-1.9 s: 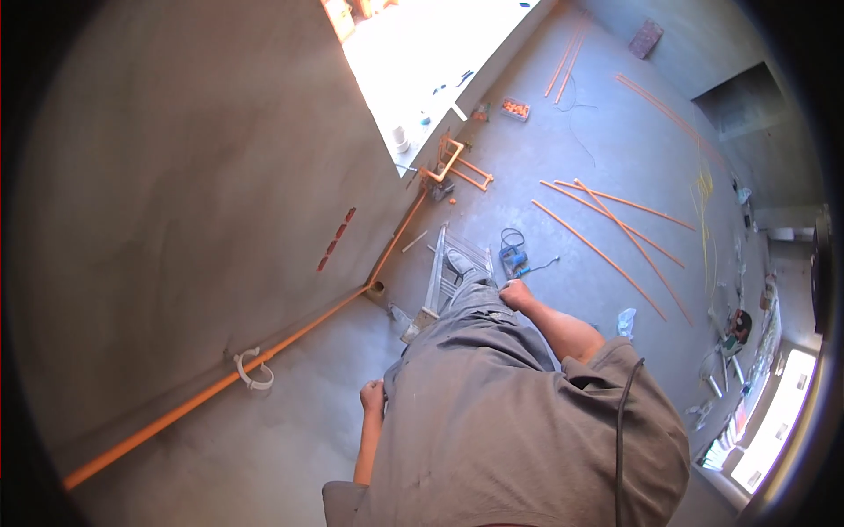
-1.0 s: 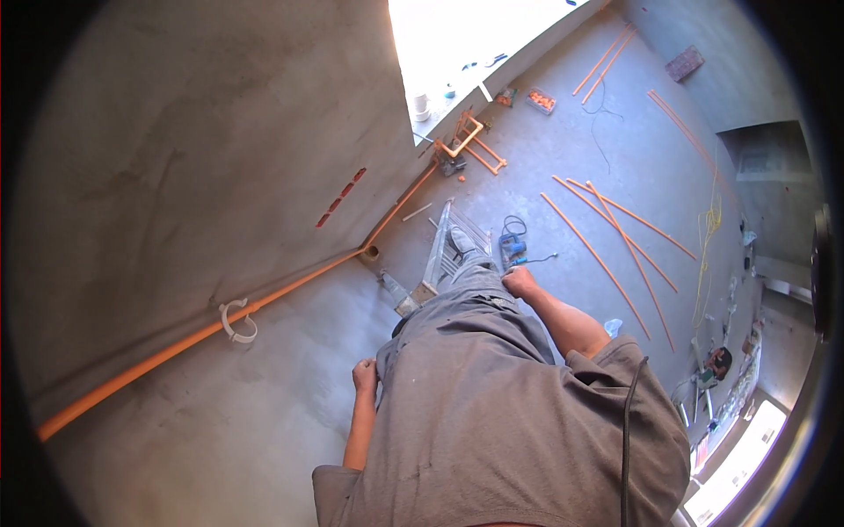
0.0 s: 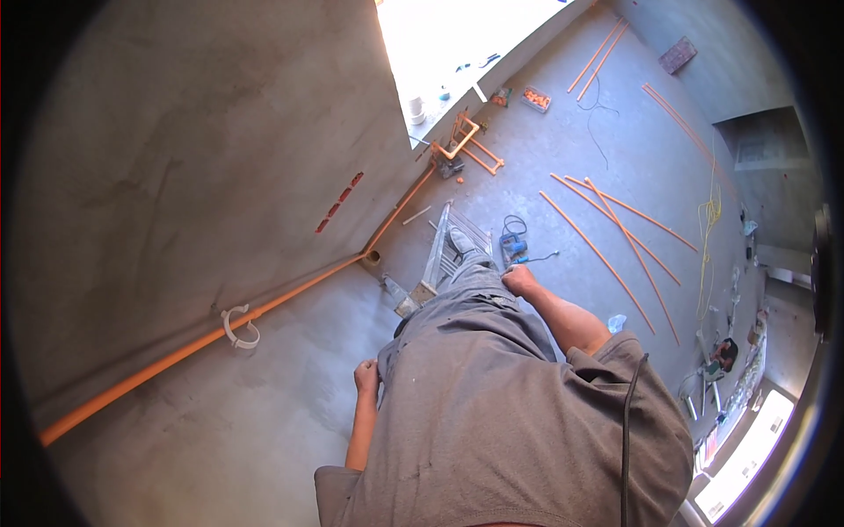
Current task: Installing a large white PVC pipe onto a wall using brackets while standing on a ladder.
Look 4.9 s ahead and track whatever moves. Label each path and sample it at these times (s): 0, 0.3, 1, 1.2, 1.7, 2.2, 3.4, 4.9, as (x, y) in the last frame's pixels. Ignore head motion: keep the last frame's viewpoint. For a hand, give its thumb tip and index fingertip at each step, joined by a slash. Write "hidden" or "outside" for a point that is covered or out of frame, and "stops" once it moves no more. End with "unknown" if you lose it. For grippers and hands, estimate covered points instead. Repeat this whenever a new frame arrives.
left hand: (376, 357)/(377, 359) (375, 356)/(376, 358) (374, 354)/(376, 358) (373, 350)/(374, 353) (375, 352)/(377, 356) (384, 366)/(387, 367) (367, 366)/(371, 368) (348, 294)/(346, 297)
right hand: (504, 278)/(503, 277) (504, 278)/(503, 277) (503, 279)/(503, 279) (503, 277)/(504, 277) (502, 275)/(502, 276) (498, 262)/(496, 260) (487, 259)/(484, 259) (511, 296)/(504, 301)

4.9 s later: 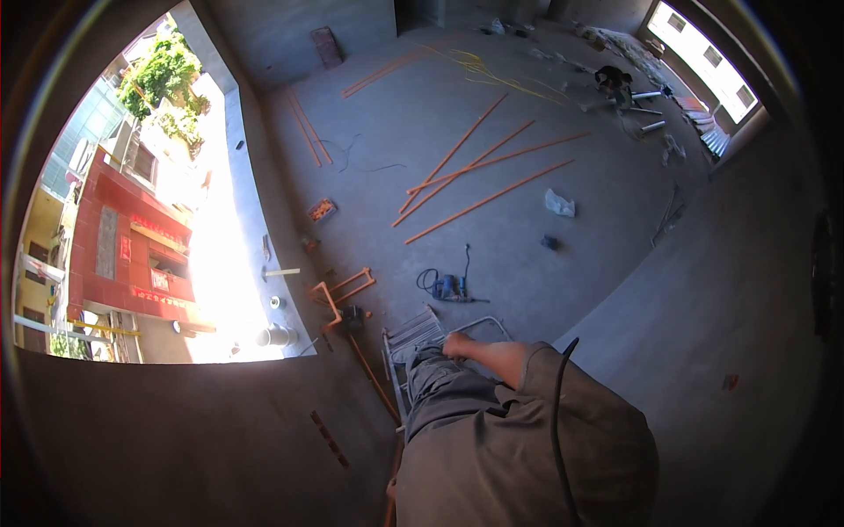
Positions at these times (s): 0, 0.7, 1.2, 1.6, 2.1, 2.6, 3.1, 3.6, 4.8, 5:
left hand: (395, 474)/(397, 475) (390, 470)/(392, 471) (393, 470)/(395, 471) (394, 464)/(396, 464) (420, 442)/(416, 442) (420, 432)/(410, 435) (415, 425)/(413, 424) (417, 432)/(411, 433) (419, 435)/(418, 443) (417, 435)/(416, 443)
right hand: (447, 350)/(450, 357) (441, 356)/(445, 358) (436, 356)/(440, 359) (440, 354)/(444, 357) (423, 335)/(422, 335) (372, 391)/(376, 391) (408, 416)/(405, 408) (407, 423)/(404, 417) (411, 430)/(408, 426) (409, 429)/(407, 425)

